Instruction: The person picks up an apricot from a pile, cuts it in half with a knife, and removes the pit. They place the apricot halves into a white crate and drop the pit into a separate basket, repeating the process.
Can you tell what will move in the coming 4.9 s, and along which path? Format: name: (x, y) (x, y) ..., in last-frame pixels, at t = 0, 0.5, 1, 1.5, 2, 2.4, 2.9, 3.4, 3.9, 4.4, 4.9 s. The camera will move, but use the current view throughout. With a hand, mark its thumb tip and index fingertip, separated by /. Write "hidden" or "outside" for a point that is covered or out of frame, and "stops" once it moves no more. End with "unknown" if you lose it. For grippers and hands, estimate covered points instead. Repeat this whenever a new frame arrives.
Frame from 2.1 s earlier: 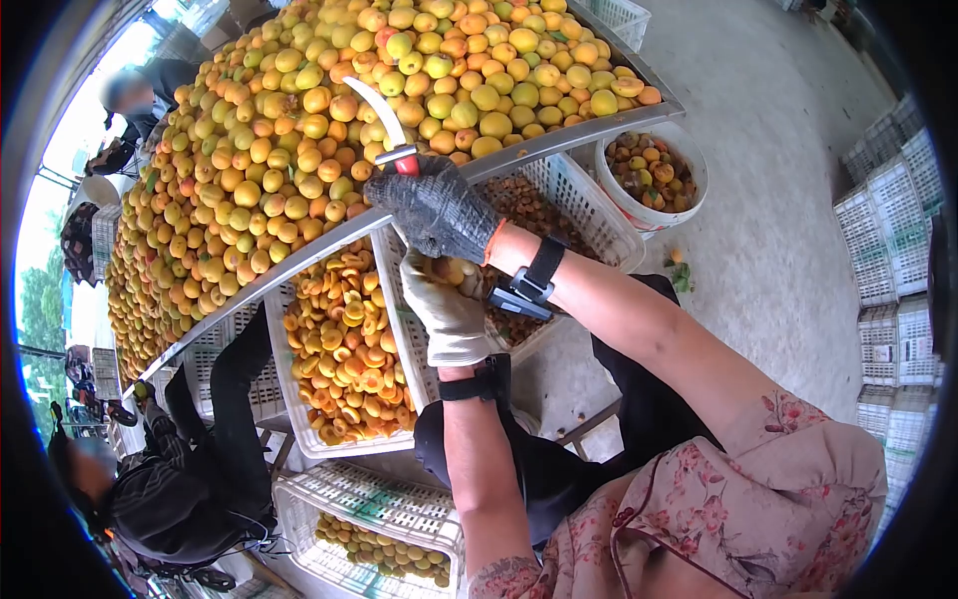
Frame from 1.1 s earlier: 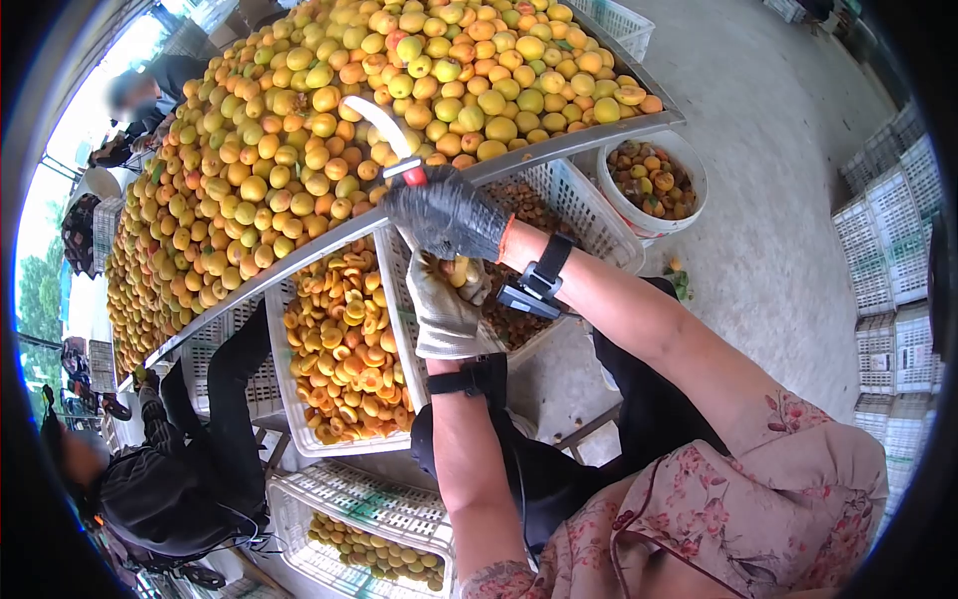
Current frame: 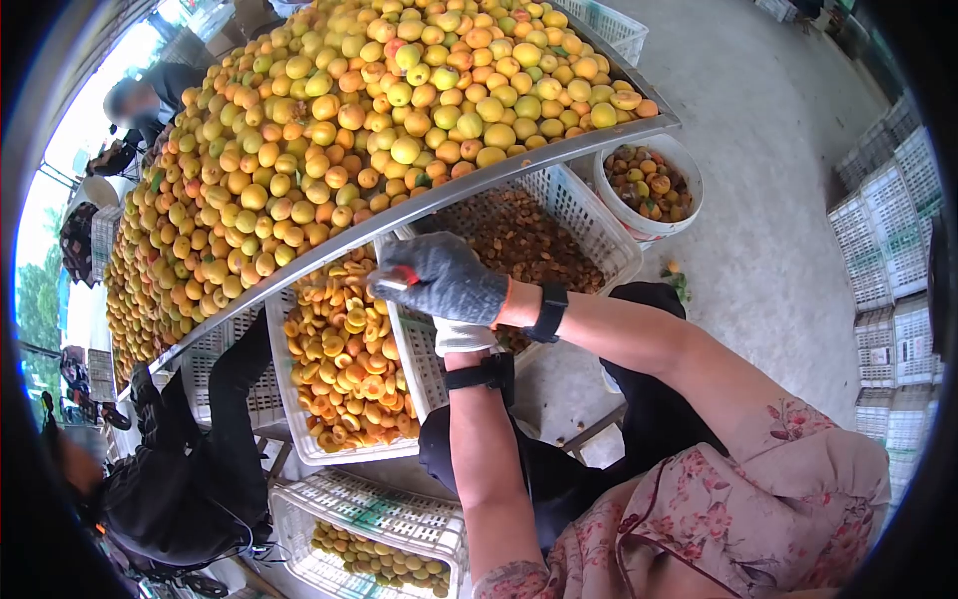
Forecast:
curved knife with red handle: (395, 277) (432, 209) (468, 160) (384, 139) (396, 223) (401, 269) (422, 253) (422, 245) (425, 251) (415, 266) (449, 190)
cut apricot: (431, 271) (404, 266) hidden hidden hidden hidden hidden hidden hidden hidden hidden
yellow apricot: hidden hidden hidden hidden (370, 259) (364, 261) (386, 248) (392, 234) (388, 238) (368, 255) hidden
left hand: (408, 250)/(429, 238) (365, 251)/(396, 239) (330, 289)/(308, 297) (366, 265)/(359, 255) (344, 274)/(352, 243) (332, 269)/(354, 236) (352, 252)/(378, 218) (368, 242)/(392, 219) (370, 246)/(392, 220) (337, 266)/(373, 233) (445, 235)/(432, 221)
right hand: (379, 286)/(390, 271) (414, 240)/(425, 217) (458, 177)/(468, 170) (395, 166)/(395, 143) (395, 265)/(398, 219) (426, 278)/(423, 265) (438, 266)/(440, 255) (431, 254)/(436, 246) (433, 258)/(439, 260) (432, 276)/(437, 265) (447, 207)/(441, 209)

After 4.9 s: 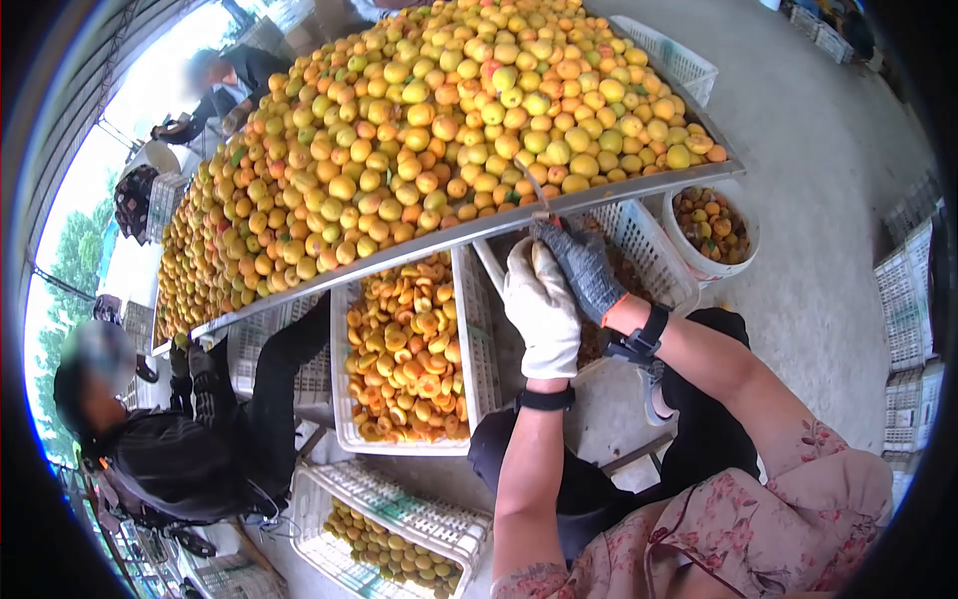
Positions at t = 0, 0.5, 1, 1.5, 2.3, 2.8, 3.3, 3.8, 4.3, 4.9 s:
curved knife with red handle: (543, 210) (507, 236) (492, 258) (506, 204) (531, 187) (559, 176) (571, 185) (561, 164) (502, 175) (483, 211)
yellow apricot: hidden hidden hidden (457, 317) (492, 306) (514, 285) (530, 283) (531, 288) (519, 292) hidden
left hand: (537, 250)/(525, 236) (489, 268)/(504, 253) (478, 278)/(497, 268) (423, 298)/(473, 294) (449, 292)/(492, 289) (475, 266)/(498, 249) (521, 265)/(527, 269) (501, 266)/(524, 264) (484, 270)/(509, 286) (506, 272)/(512, 258)
right hand: (540, 225)/(532, 226) (506, 257)/(513, 245) (485, 274)/(495, 262) (492, 230)/(488, 233) (499, 208)/(495, 222) (531, 191)/(531, 208) (552, 187)/(557, 214) (534, 183)/(535, 196) (490, 199)/(485, 210) (465, 239)/(472, 237)

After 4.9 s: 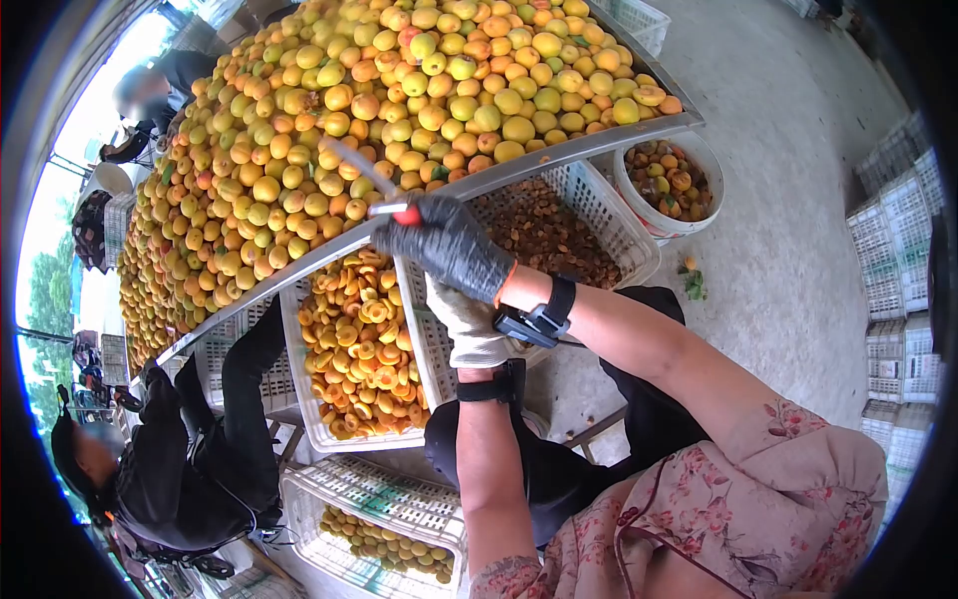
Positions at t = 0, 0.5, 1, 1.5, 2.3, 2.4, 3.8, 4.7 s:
curved knife with red handle: (392, 204) (491, 142) (514, 121) (413, 103) (412, 254) (417, 268) (429, 255) (431, 265)
yellow-orange apricot: hidden hidden hidden hidden (366, 253) (366, 254) (403, 247) (380, 247)
left hand: (436, 261)/(442, 243) (435, 244)/(448, 227) (431, 244)/(426, 255) (389, 270)/(363, 264) (353, 284)/(355, 236) (351, 283)/(360, 236) (374, 248)/(394, 225) (344, 260)/(377, 223)
right hand: (374, 240)/(385, 233) (463, 166)/(468, 182) (496, 144)/(506, 147) (421, 116)/(427, 104) (427, 275)/(427, 257) (438, 286)/(441, 277) (440, 266)/(446, 253) (453, 281)/(458, 270)

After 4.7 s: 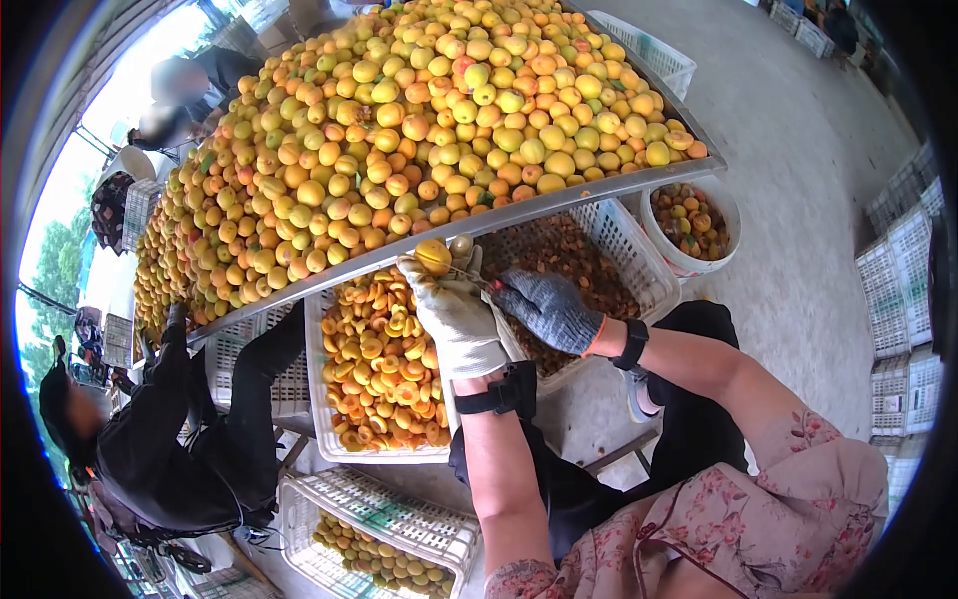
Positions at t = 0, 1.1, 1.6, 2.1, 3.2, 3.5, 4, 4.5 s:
curved knife with red handle: (479, 280) (512, 199) (468, 163) (523, 165) (536, 159) (483, 261) (533, 137) (476, 177)
yellow-orange apricot: (433, 258) (464, 276) (432, 305) (494, 283) (505, 277) (500, 288) hidden hidden
left hand: (398, 265)/(431, 236) (419, 266)/(471, 252) (383, 297)/(429, 280) (457, 272)/(484, 248) (463, 257)/(501, 259) (463, 258)/(488, 255) (369, 290)/(337, 298) (404, 273)/(391, 270)
right hand: (499, 296)/(503, 287) (506, 219)/(496, 227) (452, 175)/(450, 205) (497, 190)/(490, 178) (522, 189)/(520, 196) (497, 271)/(497, 251) (530, 162)/(535, 150) (498, 171)/(499, 166)

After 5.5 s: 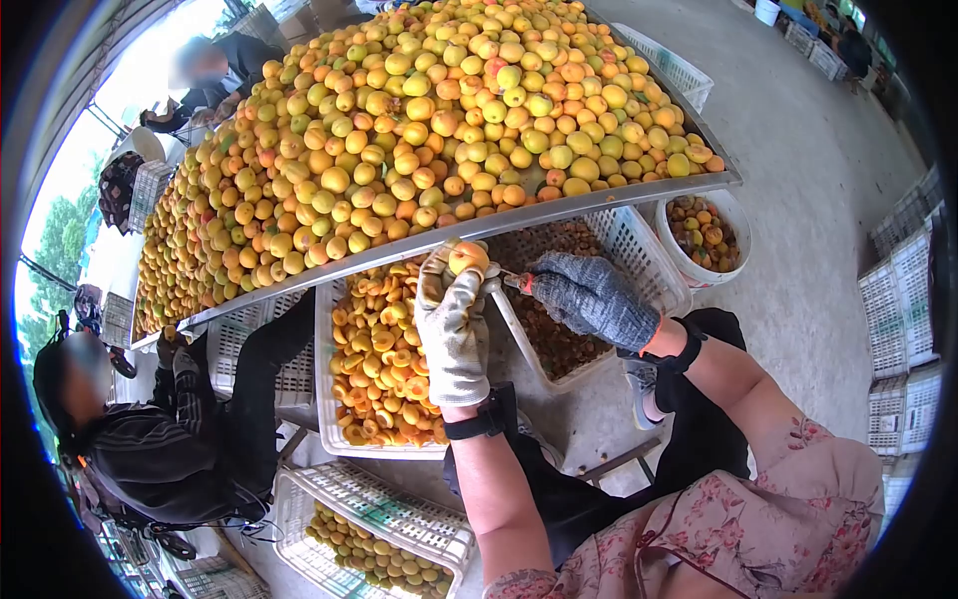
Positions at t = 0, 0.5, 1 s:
orange apricot: (469, 259) (490, 251) (487, 252)
left hand: (470, 271)/(457, 244) (481, 254)/(481, 230) (470, 255)/(476, 234)
right hand: (536, 289)/(533, 281) (529, 271)/(524, 281) (527, 275)/(526, 286)

